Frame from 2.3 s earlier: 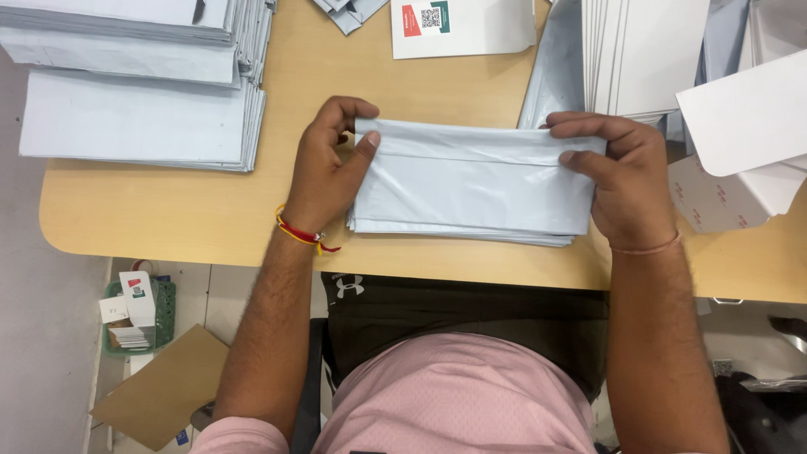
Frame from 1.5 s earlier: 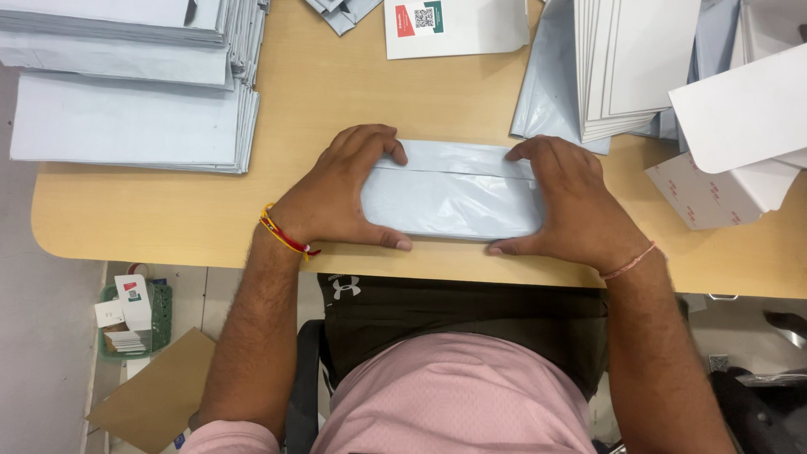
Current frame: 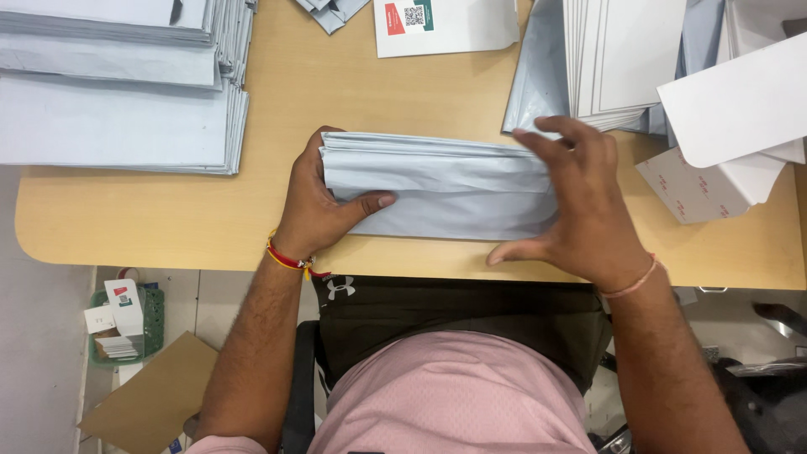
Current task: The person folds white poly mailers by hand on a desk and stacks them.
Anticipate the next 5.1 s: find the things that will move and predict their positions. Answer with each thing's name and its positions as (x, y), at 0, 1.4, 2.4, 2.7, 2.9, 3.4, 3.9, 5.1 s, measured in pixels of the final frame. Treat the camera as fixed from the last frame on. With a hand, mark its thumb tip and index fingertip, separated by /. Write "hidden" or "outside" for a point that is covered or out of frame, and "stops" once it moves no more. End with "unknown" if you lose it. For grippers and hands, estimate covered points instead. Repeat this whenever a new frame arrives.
stack of folded poly mailers: (441, 187) (360, 157) (89, 120) (83, 107) (84, 108) (99, 109) stops
white poly mailer: (540, 76) (540, 76) (540, 76) (540, 76) (540, 76) (540, 76) (540, 76) (587, 59)
left hand: (393, 197)/(359, 148) (259, 167)/(210, 120) outside outside outside (349, 169)/(325, 114) (355, 9)/outside (385, 57)/outside
right hand: (487, 248)/(526, 130) (445, 186)/(454, 148) (187, 146)/(233, 62) (198, 176)/(221, 85) (201, 181)/(221, 93) (357, 179)/(351, 144) (494, 134)/(520, 87) (549, 140)/(570, 114)

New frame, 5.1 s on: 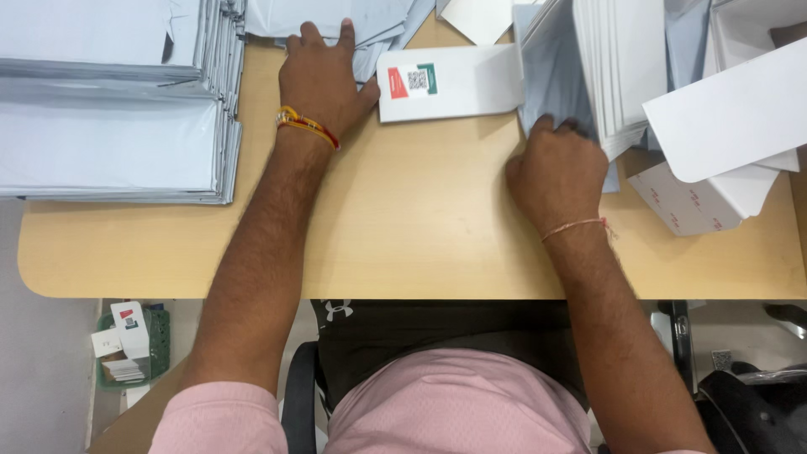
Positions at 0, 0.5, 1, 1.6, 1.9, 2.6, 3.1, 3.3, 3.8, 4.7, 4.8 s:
folded white QR code card: (450, 82) (456, 109) (459, 58) (486, 20) (491, 22) (506, 28) stops
white poly mailer: (555, 82) (553, 120) (539, 114) (548, 125) (535, 94) (438, 174) (438, 157) (433, 162) (402, 174) (421, 189) (421, 189)
bunch of folded white cards: (620, 69) (620, 69) (620, 69) (581, 24) (585, 81) stops
left hand: (370, 86)/(340, 22) (372, 128)/(379, 73) (407, 77)/(399, 38) (469, 88)/(440, 11) (445, 77)/(388, 3) (383, 163)/(376, 112) (377, 148)/(362, 114) (365, 181)/(379, 140) (392, 227)/(403, 173) (368, 76)/(335, 30) (363, 53)/(318, 5)
right hand: (532, 157)/(551, 130) (535, 169)/(524, 139) (519, 165)/(534, 153) (580, 148)/(580, 149) (609, 115)/(619, 121) (517, 171)/(538, 143) (549, 151)/(563, 139) (530, 189)/(525, 185) (560, 364)/(530, 335) (461, 215)/(474, 146) (460, 215)/(474, 146)

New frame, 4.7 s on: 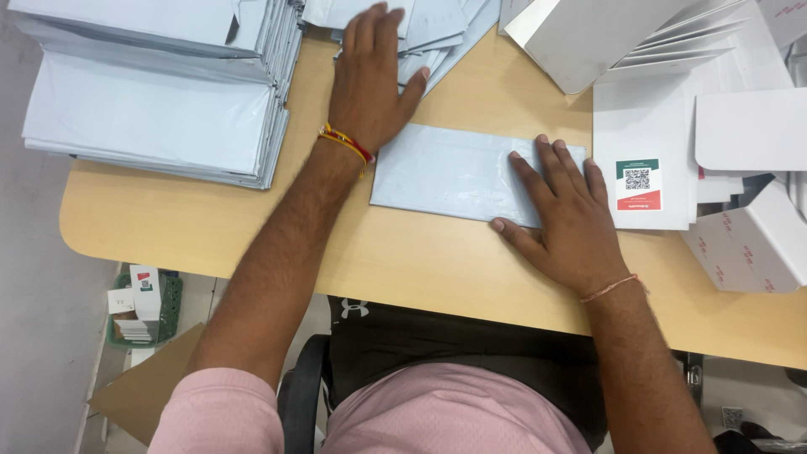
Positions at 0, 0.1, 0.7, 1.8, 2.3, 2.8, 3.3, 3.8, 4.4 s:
white poly mailer: hidden hidden (405, 7) (530, 106) (539, 125) (509, 122) (497, 135) (493, 146) (493, 163)
left hand: (422, 72)/(398, 22) (420, 49)/outside (391, 38)/(391, 33) (392, 86)/(397, 92) (452, 152)/(417, 53) (445, 145)/(445, 106) (405, 125)/(415, 97) (415, 182)/(411, 117) (419, 226)/(433, 138)
right hand: (494, 224)/(518, 157) (493, 225)/(518, 158) (491, 224)/(514, 162) (555, 173)/(628, 147) (613, 158)/(700, 134) (563, 175)/(584, 137) (531, 198)/(551, 153) (576, 200)/(554, 159) (563, 222)/(546, 175)

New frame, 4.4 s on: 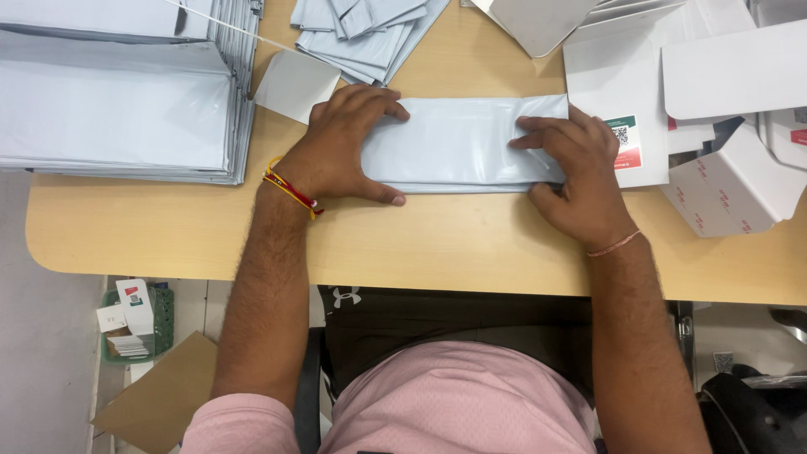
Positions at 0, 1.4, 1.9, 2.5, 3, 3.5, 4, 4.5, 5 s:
white poly mailer: hidden (393, 16) hidden (495, 148) (490, 129) (462, 153) (462, 152) (460, 152) (463, 161)
left hand: (396, 211)/(402, 120) (385, 32)/(378, 23) (385, 154)/(394, 140) (414, 150)/(382, 127) (397, 126)/(376, 92) (392, 155)/(367, 98) (417, 212)/(391, 97) (419, 204)/(393, 105) (419, 36)/(398, 14)
right hand: (539, 193)/(518, 148) (481, 207)/(510, 131) (507, 166)/(564, 85) (582, 140)/(577, 132) (535, 155)/(615, 83) (495, 199)/(523, 130) (490, 213)/(507, 135) (500, 201)/(508, 134) (492, 202)/(507, 130)

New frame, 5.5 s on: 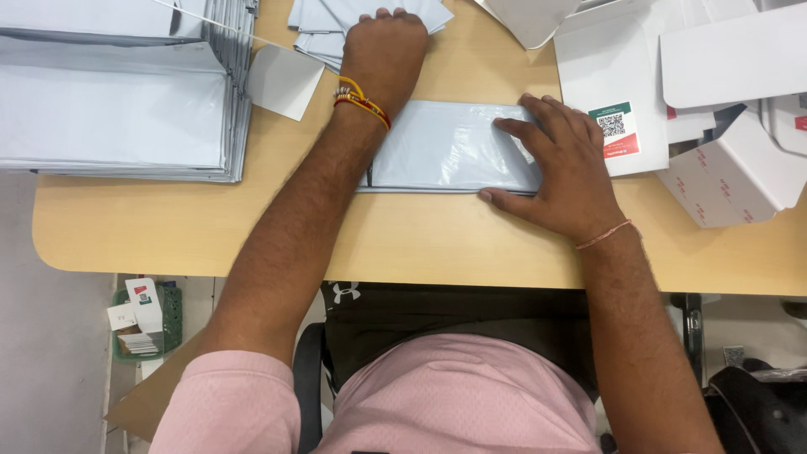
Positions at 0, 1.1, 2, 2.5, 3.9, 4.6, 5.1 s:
white poly mailer: (403, 10) (460, 113) (451, 140) (456, 144) (461, 154) (461, 154) hidden
white poly mailer: hidden (390, 33) (390, 33) (390, 33) (448, 74) (460, 122) (453, 140)
left hand: (403, 35)/(400, 27) (379, 109)/(355, 84) (381, 146)/(353, 80) (441, 212)/(393, 98) (329, 90)/(335, 100) (373, 122)/(359, 95) (370, 144)/(354, 102)
right hand: (484, 197)/(501, 125) (488, 184)/(572, 63) (476, 203)/(518, 107) (480, 198)/(517, 105) (487, 191)/(582, 67) (508, 182)/(548, 88) (490, 205)/(528, 107)

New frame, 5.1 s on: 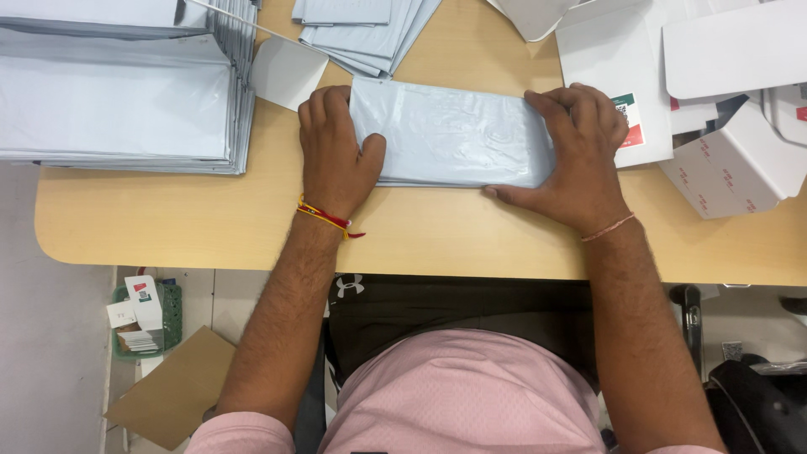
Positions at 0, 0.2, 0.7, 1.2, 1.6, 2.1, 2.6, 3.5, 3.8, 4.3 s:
white poly mailer: hidden hidden hidden hidden hidden outside (384, 29) (462, 125) (453, 132) (456, 142)
left hand: (368, 138)/(351, 95) (381, 150)/(379, 88) (431, 204)/(398, 109) (421, 132)/(400, 96) (401, 33)/outside (377, 15)/outside (349, 5)/(344, 10) (327, 73)/(353, 96) (336, 77)/(350, 103) (383, 107)/(400, 109)
right hand: (489, 199)/(528, 100) (499, 196)/(526, 103) (488, 217)/(526, 101) (484, 211)/(522, 100) (479, 207)/(521, 99) (478, 207)/(520, 99) (480, 210)/(525, 95) (540, 121)/(629, 60) (519, 182)/(547, 81) (495, 161)/(534, 99)

